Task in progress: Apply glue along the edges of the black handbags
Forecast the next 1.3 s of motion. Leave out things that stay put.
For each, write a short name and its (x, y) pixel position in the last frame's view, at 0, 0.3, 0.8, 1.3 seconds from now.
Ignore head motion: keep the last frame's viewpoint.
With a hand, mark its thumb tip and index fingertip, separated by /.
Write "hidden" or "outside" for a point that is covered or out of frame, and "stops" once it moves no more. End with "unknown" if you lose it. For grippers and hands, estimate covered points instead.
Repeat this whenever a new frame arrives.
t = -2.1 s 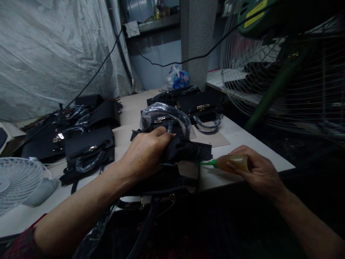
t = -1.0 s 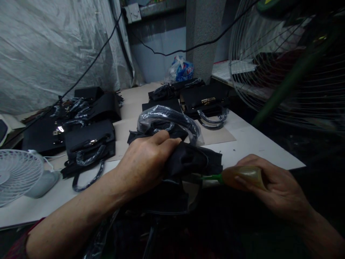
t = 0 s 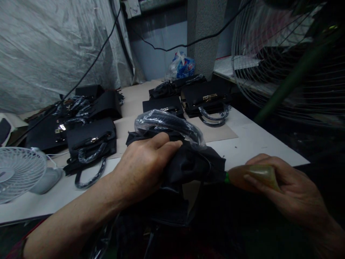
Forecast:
glue squeeze bottle with green nozzle: (250, 178) (254, 176) (253, 185) (258, 192)
black handbag with plastic-wrapped handles: (176, 178) (176, 184) (177, 187) (178, 190)
left hand: (165, 160)/(179, 147) (164, 163)/(180, 150) (163, 164)/(181, 155) (165, 167)/(182, 159)
right hand: (244, 175)/(248, 174) (247, 172)/(251, 170) (245, 178)/(249, 177) (251, 184)/(255, 184)

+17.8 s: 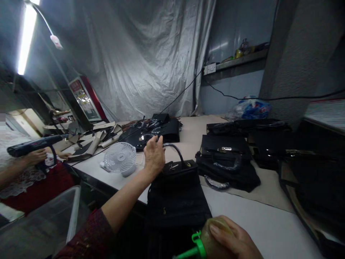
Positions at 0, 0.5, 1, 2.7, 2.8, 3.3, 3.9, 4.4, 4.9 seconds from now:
glue squeeze bottle with green nozzle: hidden hidden (244, 240) (173, 157) (167, 164) (185, 172) (205, 181) (191, 194) (207, 198)
black handbag with plastic-wrapped handles: (177, 194) (179, 192) (172, 191) (167, 196) (166, 194) (164, 188) (167, 183) (168, 183) (167, 178)
left hand: (161, 150)/(163, 141) (165, 197)/(169, 187) (152, 156)/(152, 159) (190, 193)/(166, 171) unknown

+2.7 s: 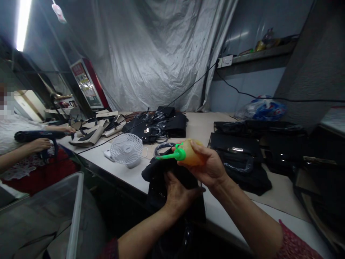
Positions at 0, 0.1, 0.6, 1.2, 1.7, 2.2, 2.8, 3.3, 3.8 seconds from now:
glue squeeze bottle with green nozzle: (190, 153) (184, 161) (202, 170) (222, 181) (202, 192) (220, 198) (246, 206) (220, 192) (217, 187)
black handbag with plastic-wrapped handles: (175, 191) (175, 189) (172, 183) (175, 178) (176, 178) (175, 173) (175, 169) (180, 175) (178, 174)

